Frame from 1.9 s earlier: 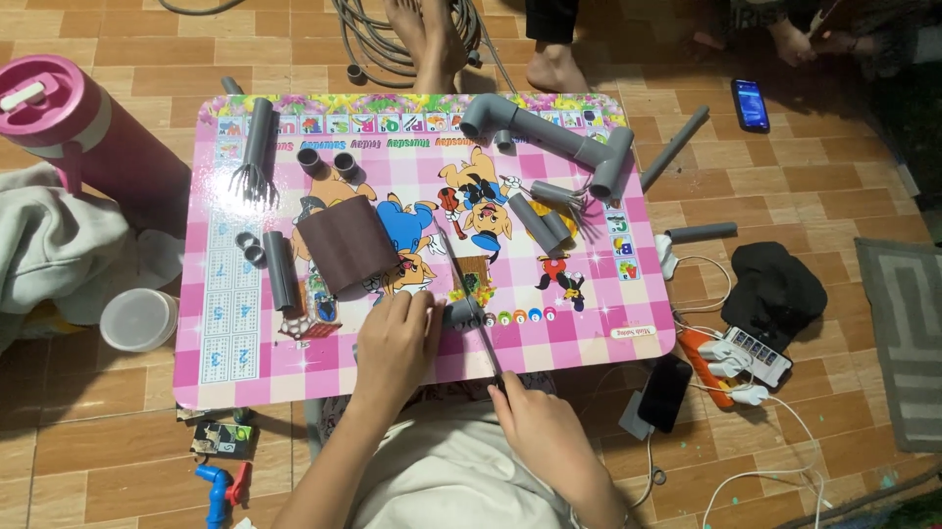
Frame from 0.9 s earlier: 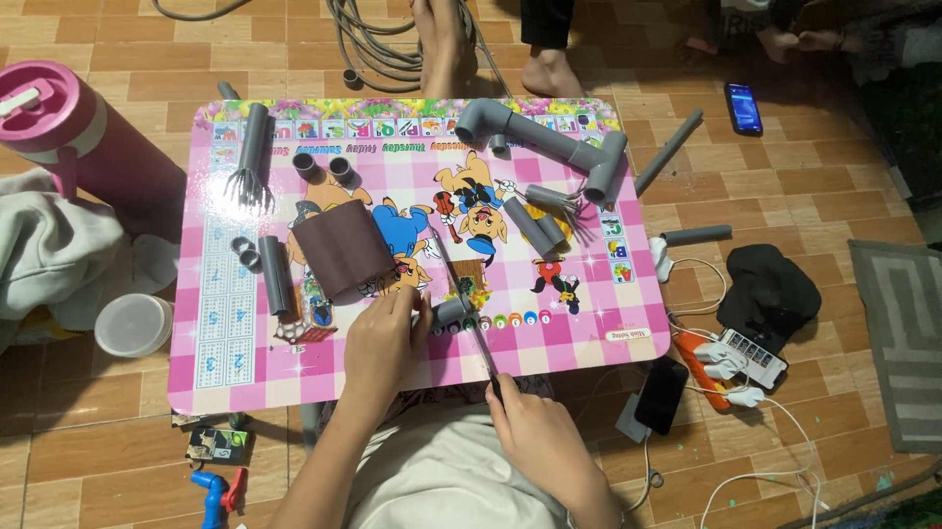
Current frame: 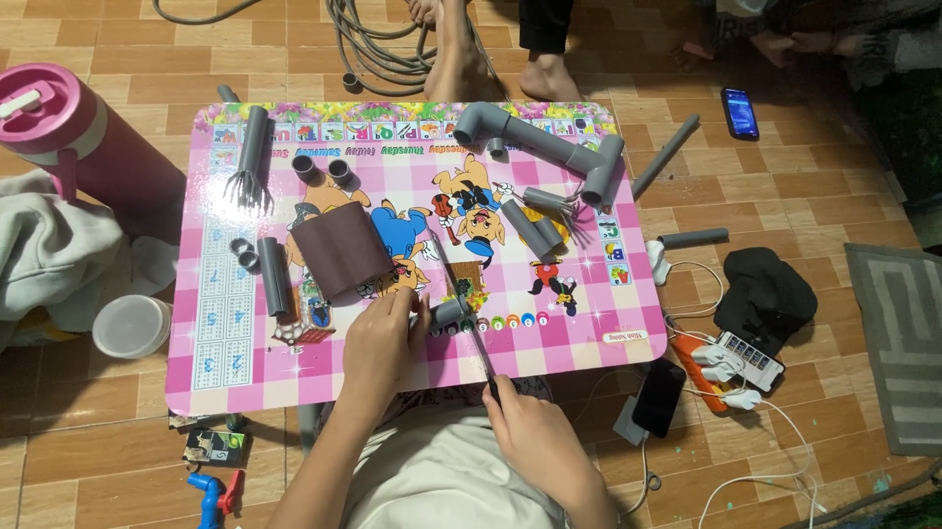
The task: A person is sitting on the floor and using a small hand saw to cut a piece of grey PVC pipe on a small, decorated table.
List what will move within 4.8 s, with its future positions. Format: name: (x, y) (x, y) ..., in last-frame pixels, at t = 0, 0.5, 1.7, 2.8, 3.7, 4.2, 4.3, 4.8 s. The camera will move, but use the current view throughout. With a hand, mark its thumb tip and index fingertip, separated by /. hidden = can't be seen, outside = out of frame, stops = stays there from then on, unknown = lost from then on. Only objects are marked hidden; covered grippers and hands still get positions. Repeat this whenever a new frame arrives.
small hand saw: (467, 314) (463, 314) (457, 303) (456, 306) (465, 334) (467, 328) (468, 326) (464, 313)
left hand: (421, 298)/(409, 310) (433, 317)/(426, 312) (427, 335)/(425, 304) (427, 336)/(422, 311) (431, 333)/(426, 310) (435, 339)/(430, 314) stops
right hand: (490, 402)/(499, 392) (486, 401)/(496, 393) (478, 390)/(494, 386) (473, 393)/(491, 398) (488, 429)/(509, 424) (491, 426)/(509, 426) (488, 420)/(505, 426) (480, 406)/(497, 405)

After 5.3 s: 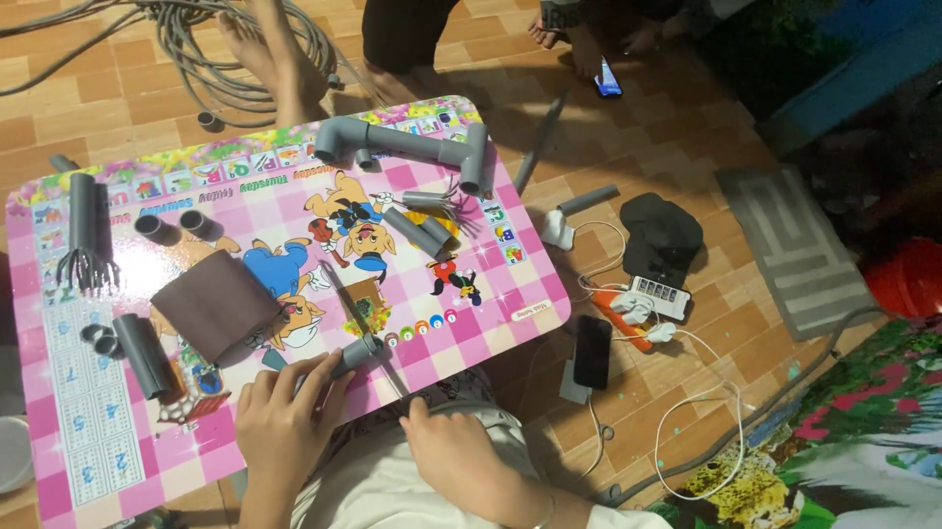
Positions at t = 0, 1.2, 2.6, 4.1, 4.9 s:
left hand: (337, 373)/(331, 349) (337, 369)/(329, 345) (336, 365)/(326, 343) (337, 383)/(336, 351) (332, 392)/(337, 359)
right hand: (407, 423)/(426, 420) (415, 433)/(432, 420) (401, 421)/(419, 421) (423, 437)/(441, 437) (402, 417)/(421, 398)

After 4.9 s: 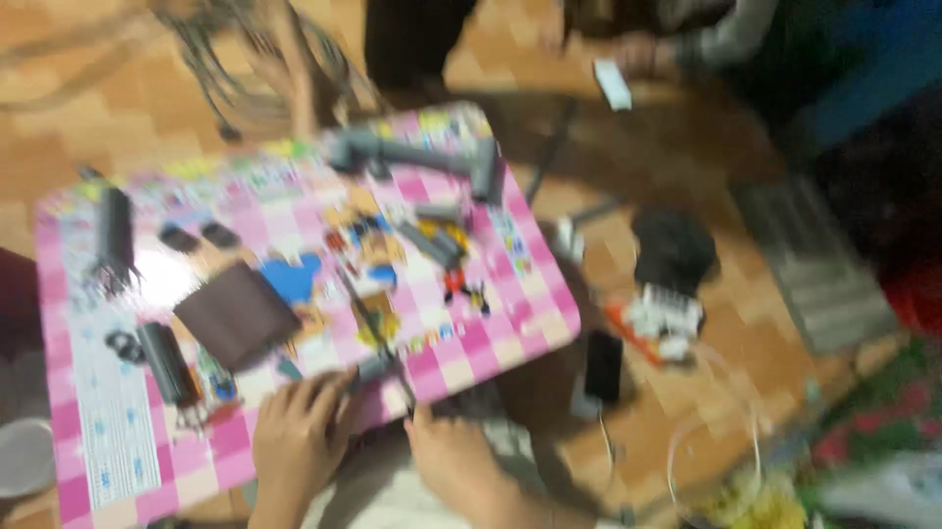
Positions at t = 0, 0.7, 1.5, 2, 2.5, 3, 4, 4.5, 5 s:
small hand saw: (377, 338) (375, 335) (387, 363) (369, 337) (367, 343) (371, 336) (376, 341) (376, 338) (384, 356)
left hand: (343, 402)/(348, 369) (351, 397)/(350, 367) (344, 385)/(340, 359) (338, 382)/(333, 360) (335, 389)/(337, 362) (341, 390)/(340, 359) stops
right hand: (411, 428)/(430, 409) (405, 421)/(422, 416) (429, 453)/(447, 440) (401, 425)/(420, 419) (401, 427)/(418, 424) (405, 421)/(423, 419) (407, 418)/(427, 412) (410, 418)/(427, 412) (426, 441)/(446, 440)

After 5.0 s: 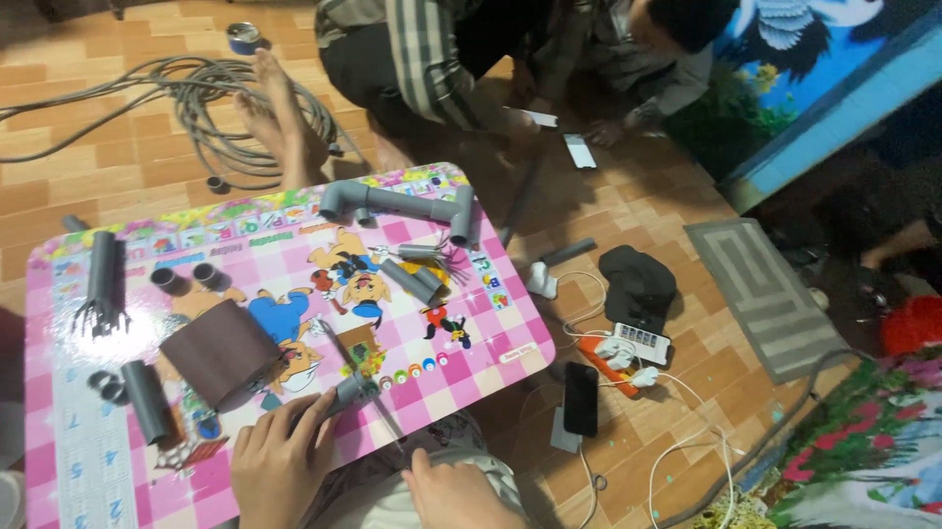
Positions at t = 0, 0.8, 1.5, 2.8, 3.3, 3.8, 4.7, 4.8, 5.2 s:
small hand saw: (367, 389) (360, 368) (364, 382) (360, 380) (365, 387) (369, 399) (363, 377) (353, 366) (372, 394)
right hand: (408, 475)/(429, 473) (389, 452)/(406, 451) (401, 472)/(419, 460) (398, 465)/(416, 462) (405, 479)/(423, 466) (415, 483)/(432, 479) (397, 462)/(416, 456) (388, 449)/(407, 441) (416, 484)/(433, 479)

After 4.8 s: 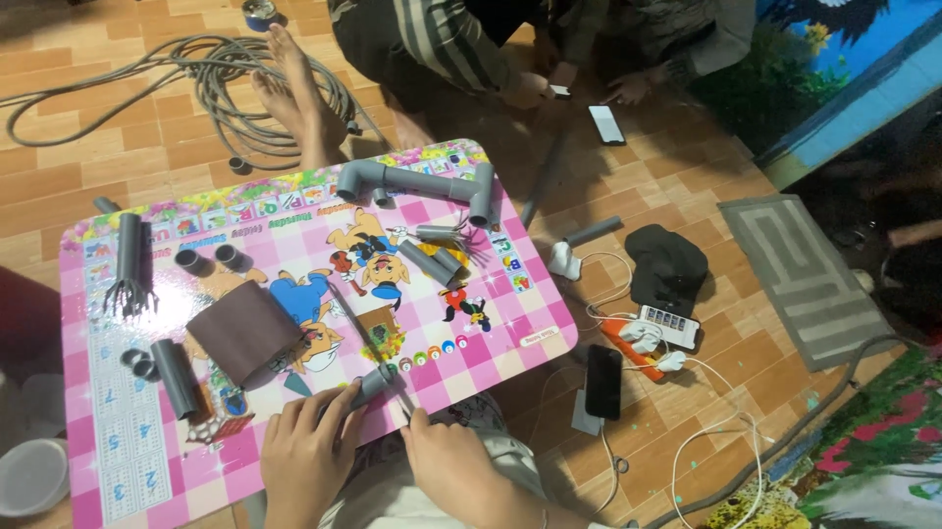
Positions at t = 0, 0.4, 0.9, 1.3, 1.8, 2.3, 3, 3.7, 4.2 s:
small hand saw: (372, 351) (391, 379) (378, 360) (384, 383) (381, 380) (379, 378) (393, 386) (383, 368) (386, 378)
right hand: (407, 433)/(426, 426) (434, 469)/(452, 463) (413, 438)/(431, 434) (426, 471)/(444, 466) (424, 470)/(441, 463) (420, 467)/(437, 464) (431, 474)/(451, 464) (411, 447)/(430, 452) (417, 458)/(435, 460)

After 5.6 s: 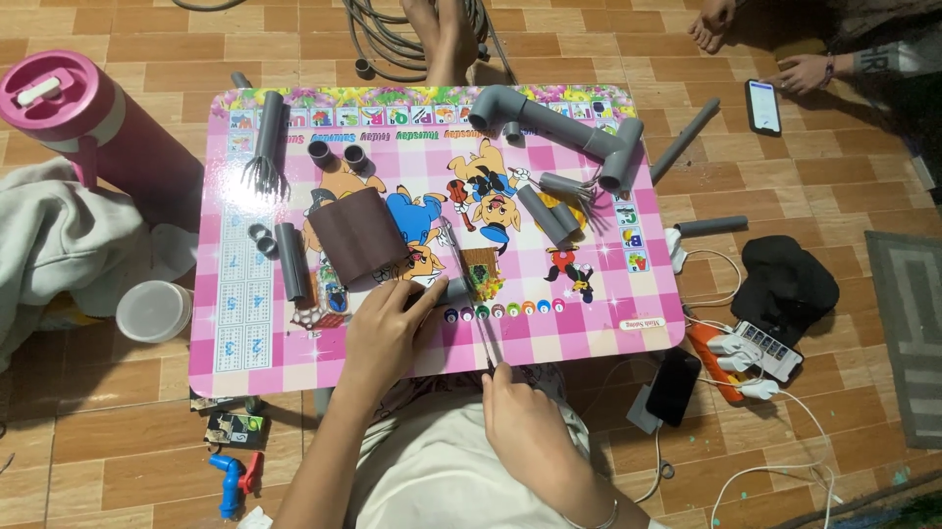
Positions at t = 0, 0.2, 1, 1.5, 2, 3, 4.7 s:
small hand saw: (474, 301) (475, 303) (478, 286) (479, 276) (476, 283) (480, 277) hidden
short grey PVC pipe with fitting: (443, 297) (444, 297) (452, 308) (458, 320) (455, 314) (459, 323) (452, 312)
left hand: (434, 305)/(445, 275) (427, 314)/(447, 278) (437, 322)/(456, 290) (439, 339)/(467, 304) (439, 333)/(462, 297) (437, 341)/(466, 304) (450, 326)/(458, 299)
right hand: (487, 383)/(502, 394) (495, 388)/(509, 400) (489, 372)/(503, 383) (488, 359)/(502, 373) stops

